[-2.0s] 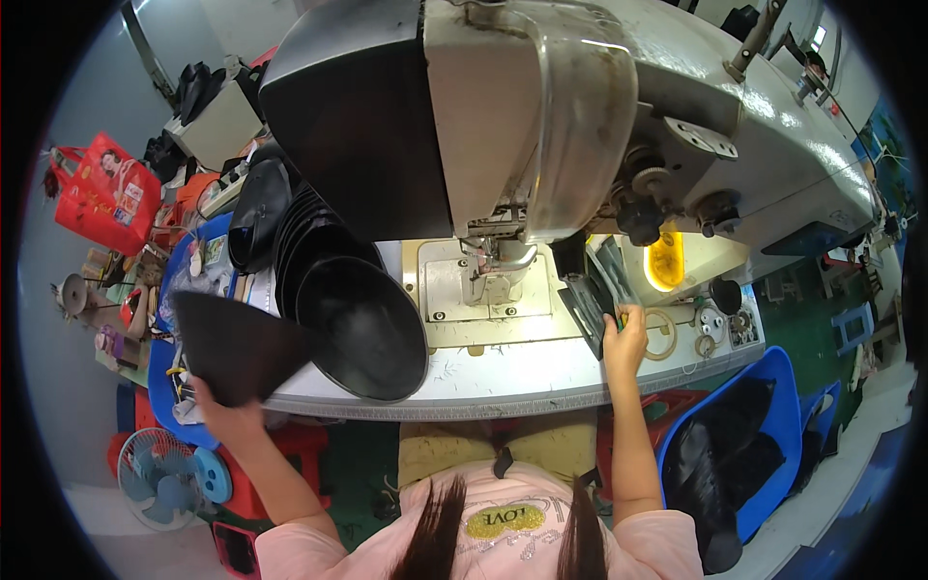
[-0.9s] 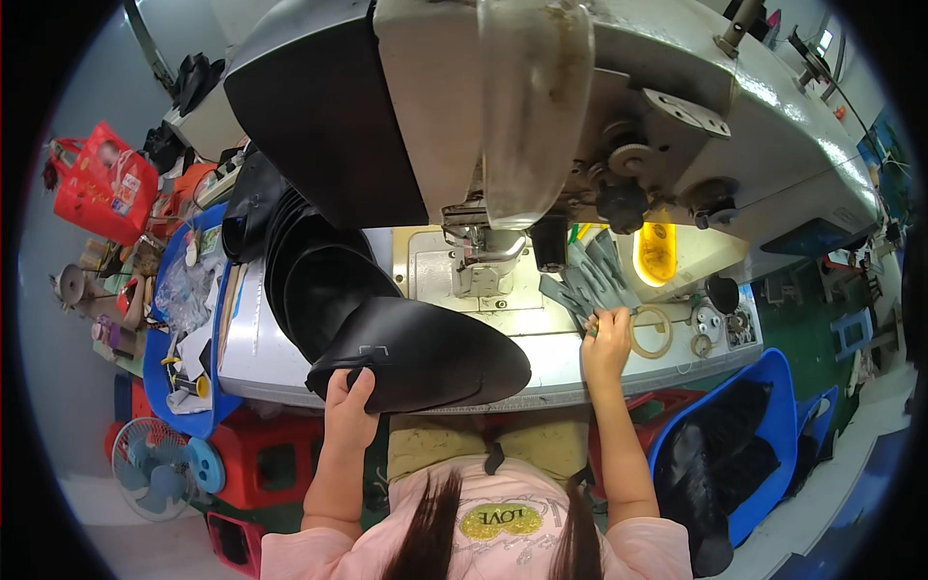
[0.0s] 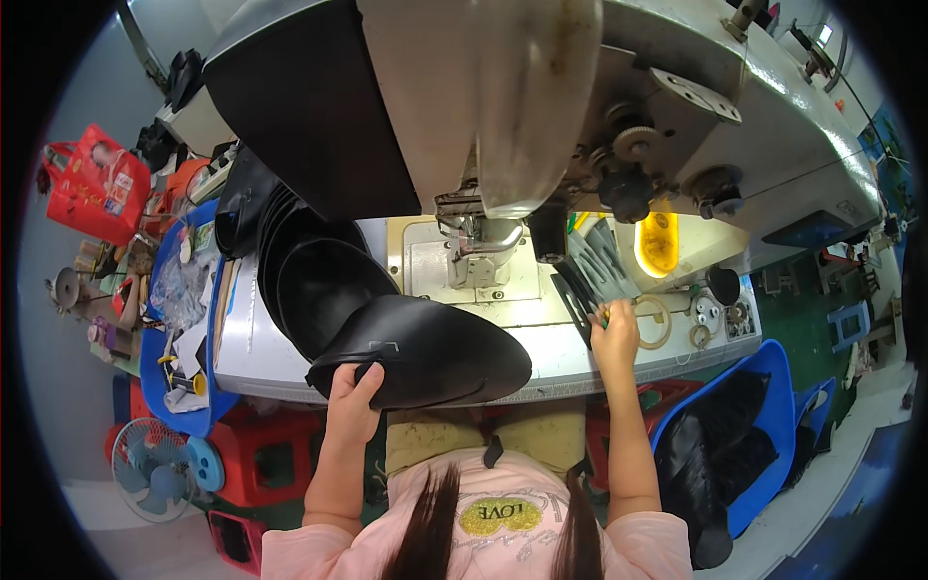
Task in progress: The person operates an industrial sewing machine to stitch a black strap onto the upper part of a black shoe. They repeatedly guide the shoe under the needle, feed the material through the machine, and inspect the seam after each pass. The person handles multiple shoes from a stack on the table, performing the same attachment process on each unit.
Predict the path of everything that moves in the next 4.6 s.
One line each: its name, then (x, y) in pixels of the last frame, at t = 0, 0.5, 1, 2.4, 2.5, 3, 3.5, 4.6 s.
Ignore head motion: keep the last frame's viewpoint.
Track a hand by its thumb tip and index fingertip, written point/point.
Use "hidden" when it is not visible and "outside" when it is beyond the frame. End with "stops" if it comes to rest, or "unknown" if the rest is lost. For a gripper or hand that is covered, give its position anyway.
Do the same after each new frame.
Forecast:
black leather shoe upper: (420, 352) (432, 349) (453, 326) (461, 326) (462, 322) (459, 312) (475, 302) (468, 315)
black slotted strap: (579, 293) (608, 269) (527, 415) (448, 391) (443, 388) (432, 346) (421, 350) hidden
small thread snips: (603, 318) (632, 316) (570, 383) (554, 318) (547, 304) (527, 306) (544, 278) (558, 271)
left hand: (376, 367)/(383, 349) (412, 369)/(427, 371) (461, 354)/(458, 382) (468, 358)/(472, 343) (471, 356)/(476, 335) (452, 340)/(451, 324) (460, 300)/(463, 290) unknown
right hand: (596, 315)/(607, 313) (618, 305)/(622, 307) (541, 369)/(540, 374) (528, 333)/(525, 311) (507, 345)/(503, 303) (473, 338)/(479, 299) (505, 288)/(504, 281) (518, 264)/(531, 257)

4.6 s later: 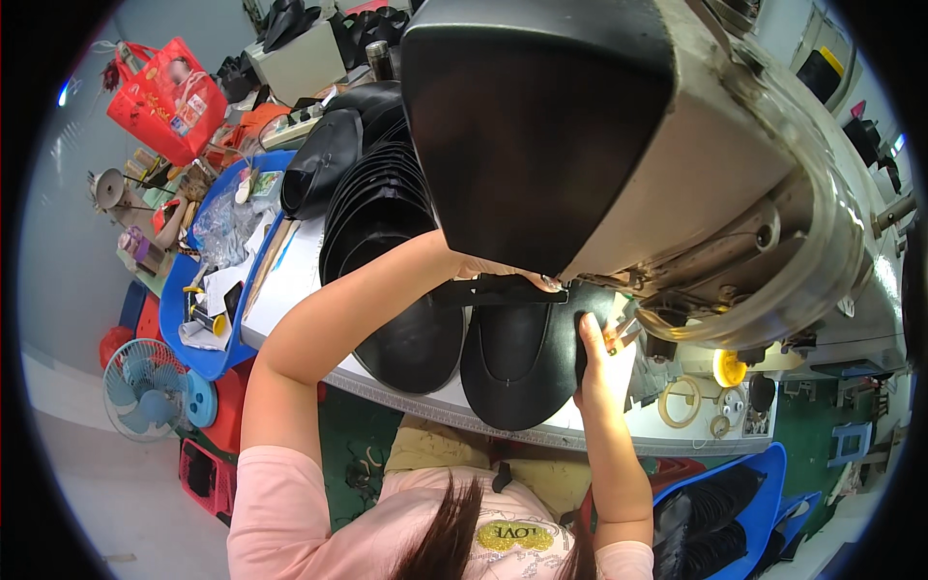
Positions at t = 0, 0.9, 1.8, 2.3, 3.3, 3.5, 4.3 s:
small thread snips: (622, 335) hidden hidden hidden (748, 434) hidden hidden

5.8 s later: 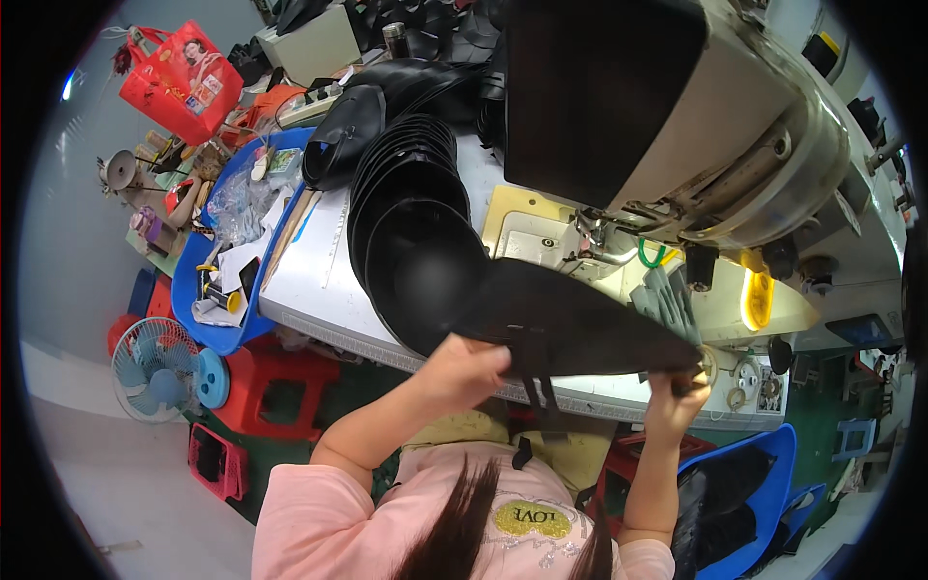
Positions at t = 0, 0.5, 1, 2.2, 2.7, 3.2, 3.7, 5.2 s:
black leather shoe upper: (566, 319) (537, 316) (524, 303) (556, 317) (563, 320) (569, 320) (573, 322) (556, 307)
black slotted strap: (536, 377) (525, 374) (515, 366) (525, 378) (539, 377) (555, 381) (569, 371) (551, 335)
small thread snips: (693, 380) (672, 357) (608, 385) hidden hidden hidden hidden hidden
left hand: (508, 358)/(521, 325) (519, 368)/(538, 385) (498, 348)/(528, 353) (496, 346)/(527, 337) (540, 384)/(552, 357) (558, 400)/(569, 370) (540, 401)/(564, 385) (531, 355)/(549, 346)
right hand: (650, 369)/(662, 352) (645, 338)/(649, 324) (570, 380)/(576, 385) (567, 401)/(573, 339) (587, 385)/(587, 333) (602, 382)/(599, 332) (586, 387)/(590, 327) (569, 341)/(573, 292)

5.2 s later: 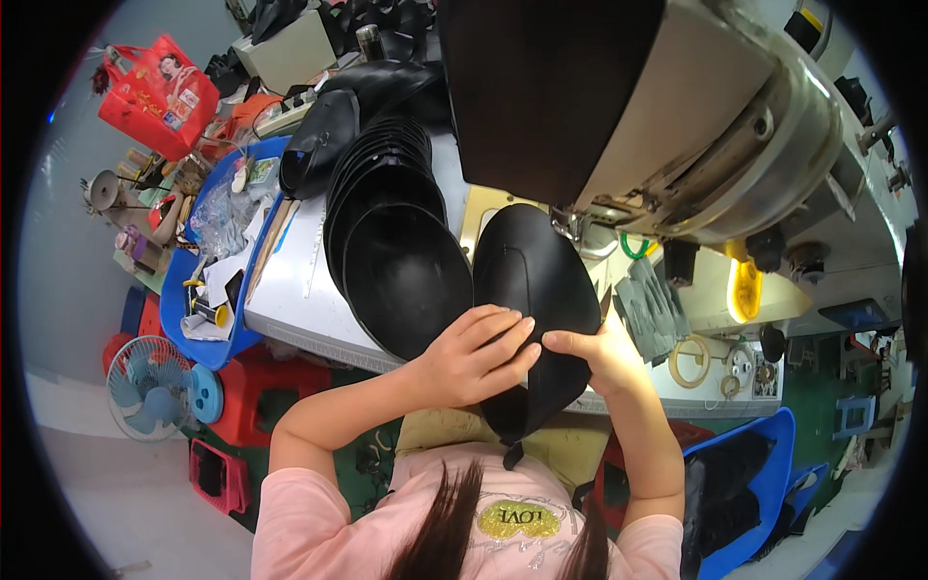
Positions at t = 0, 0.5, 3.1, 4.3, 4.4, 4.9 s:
black leather shoe upper: (536, 307) (572, 293) stops
black slotted strap: (532, 336) (547, 251) (550, 253) hidden hidden hidden
left hand: (514, 357)/(531, 348) (535, 270)/(557, 257) (536, 240)/(546, 236) (549, 253)/(558, 247) (548, 253)/(556, 246) (535, 246)/(552, 244)
right hand: (552, 341)/(554, 290) (594, 304)/(604, 291) (902, 330)/(905, 328) (905, 330)/(906, 327) (905, 323)/(906, 322) unknown

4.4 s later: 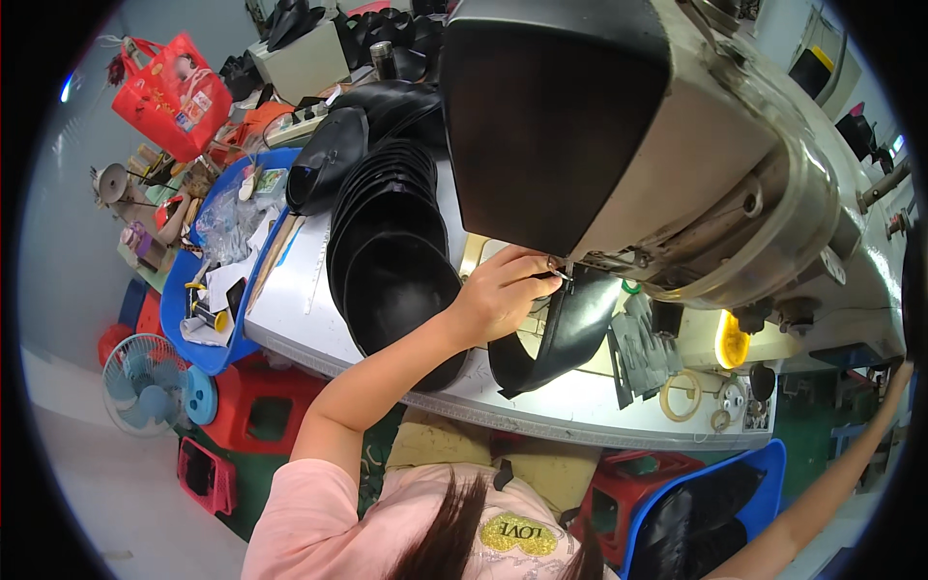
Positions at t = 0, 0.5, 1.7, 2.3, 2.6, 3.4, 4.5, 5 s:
black leather shoe upper: (561, 328) (562, 324) (439, 371) (440, 378) (444, 383) (422, 366) (402, 277) (402, 277)
black leather shoe upper: (328, 159) (328, 159) (328, 159) (328, 159) (328, 159) (328, 159) (333, 163) (272, 265)
black slotted strap: hidden hidden (398, 325) (437, 341) (418, 344) (399, 303) hidden hidden
small thread snips: hidden hidden (564, 356) (516, 363) (570, 367) (537, 358) (488, 315) (653, 392)
left hand: (544, 288)/(553, 283) (532, 281)/(549, 279) (479, 357)/(480, 341) (494, 370)/(493, 349) (490, 373)/(494, 359) (336, 282)/(332, 293) (296, 165)/(295, 165) (211, 280)/(232, 255)

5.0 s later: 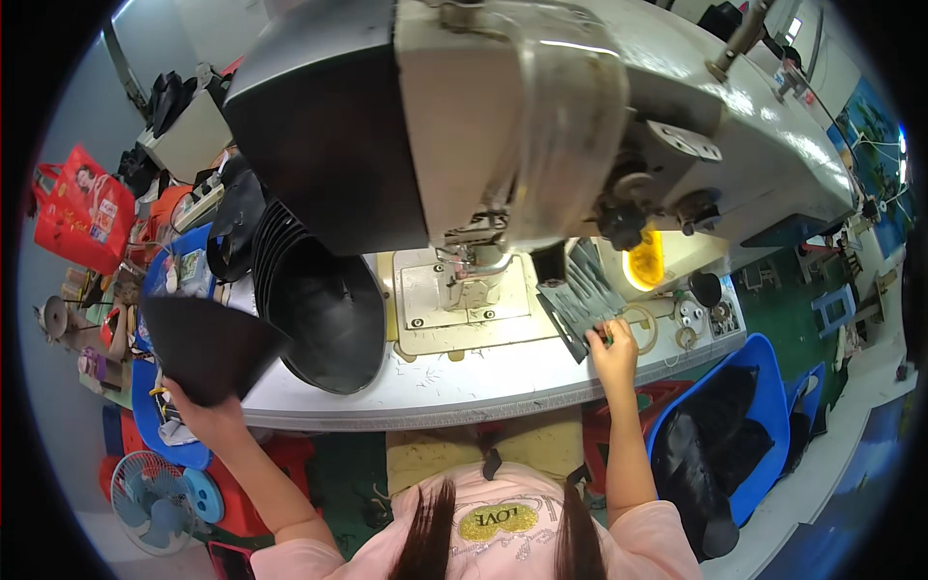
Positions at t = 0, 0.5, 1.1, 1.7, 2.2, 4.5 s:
black leather shoe upper: (210, 345) (411, 377) (444, 356) (439, 360) (457, 366) (457, 322)
black slotted strap: (568, 312) (552, 326) (515, 418) (466, 380) (435, 427) hidden
small thread snips: (606, 336) (591, 346) (579, 395) (515, 372) (531, 337) (546, 288)
left hand: (164, 378)/(174, 348) (347, 401)/(347, 368) (456, 373)/(462, 386) (483, 382)/(484, 392) (472, 386)/(477, 368) unknown
right hand: (590, 333)/(600, 333) (586, 335)/(593, 332) (558, 392)/(549, 385) (497, 377)/(510, 366) (504, 380)/(494, 337) (509, 288)/(516, 284)

